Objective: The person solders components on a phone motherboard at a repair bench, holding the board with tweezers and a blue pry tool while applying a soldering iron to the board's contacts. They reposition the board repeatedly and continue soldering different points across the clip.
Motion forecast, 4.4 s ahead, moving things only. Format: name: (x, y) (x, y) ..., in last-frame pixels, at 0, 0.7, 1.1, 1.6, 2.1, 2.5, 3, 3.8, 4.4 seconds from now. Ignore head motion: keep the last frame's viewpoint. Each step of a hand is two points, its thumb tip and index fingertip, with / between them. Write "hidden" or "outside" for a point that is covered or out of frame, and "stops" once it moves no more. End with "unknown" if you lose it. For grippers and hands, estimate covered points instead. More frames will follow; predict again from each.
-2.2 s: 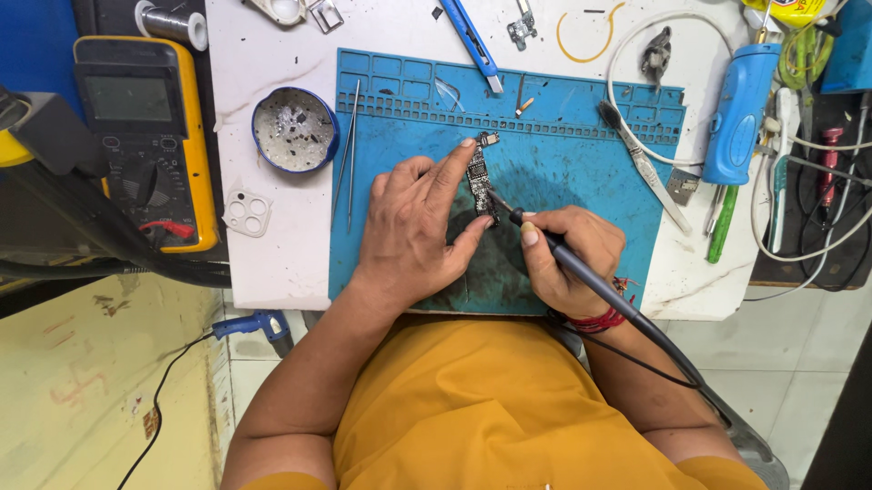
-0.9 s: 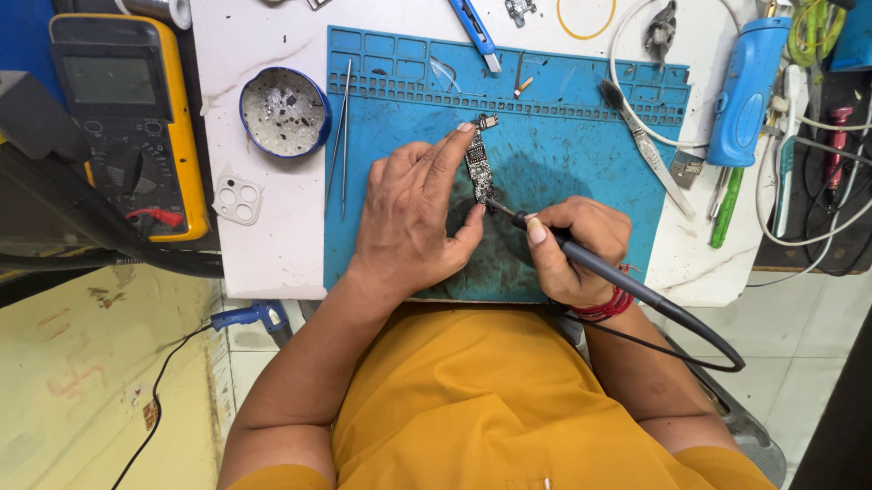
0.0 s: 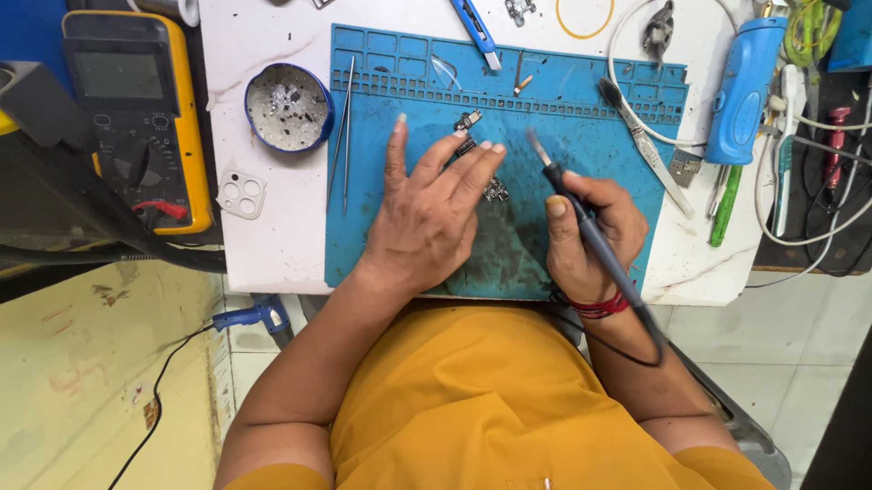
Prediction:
dark grey soldering iron: (589, 230) (566, 243) (564, 244) (568, 239) (562, 241) (564, 239) (564, 243) stops
left hand: (467, 200)/(493, 146) (472, 191)/(471, 149) stops
right hand: (556, 199)/(571, 183) (529, 203)/(537, 202) (528, 205)/(537, 204) (529, 201)/(538, 198) (523, 205)/(533, 198) (525, 203)/(535, 195) (529, 203)/(538, 205) (529, 206)/(538, 208) (533, 206)/(542, 211)

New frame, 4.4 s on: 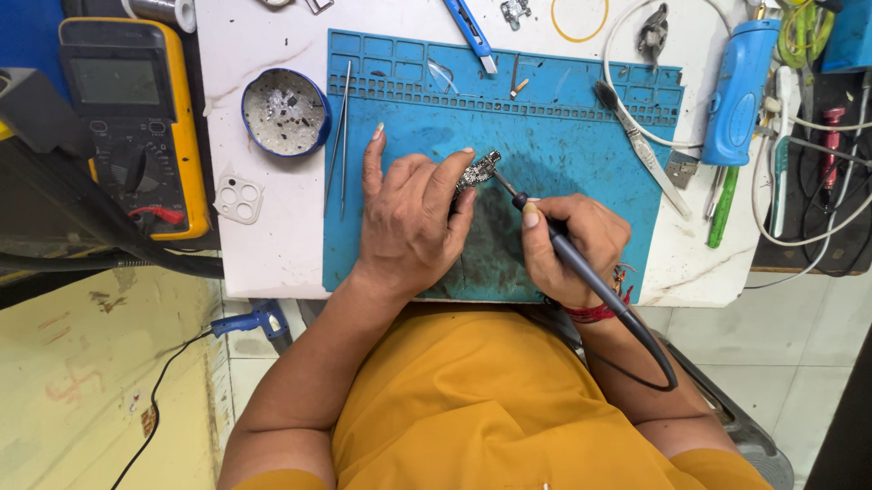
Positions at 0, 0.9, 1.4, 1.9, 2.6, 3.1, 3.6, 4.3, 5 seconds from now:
right hand: (529, 208)/(539, 212) (524, 211)/(534, 215) (514, 212)/(524, 210) (510, 213)/(519, 206) (504, 213)/(515, 204) (505, 214)/(517, 206) (518, 207)/(529, 200) (505, 218)/(520, 211) (521, 216)/(543, 199)

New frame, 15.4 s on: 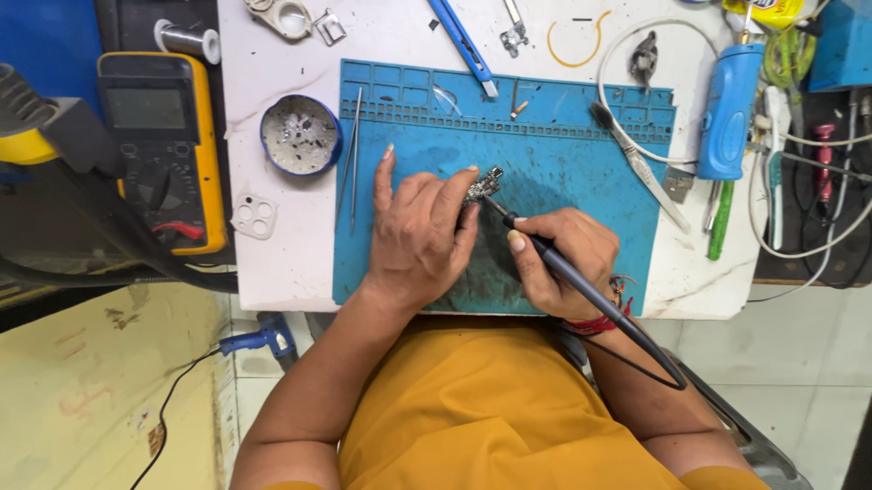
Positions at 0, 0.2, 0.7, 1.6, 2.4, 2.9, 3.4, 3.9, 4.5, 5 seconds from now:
left hand: (472, 207)/(472, 165) (473, 212)/(474, 170) (473, 212)/(473, 168) (468, 211)/(475, 169) (469, 212)/(475, 169) (469, 211)/(475, 168) (468, 211)/(476, 168) (468, 210)/(475, 168) (468, 212)/(475, 168) (470, 211)/(465, 184)

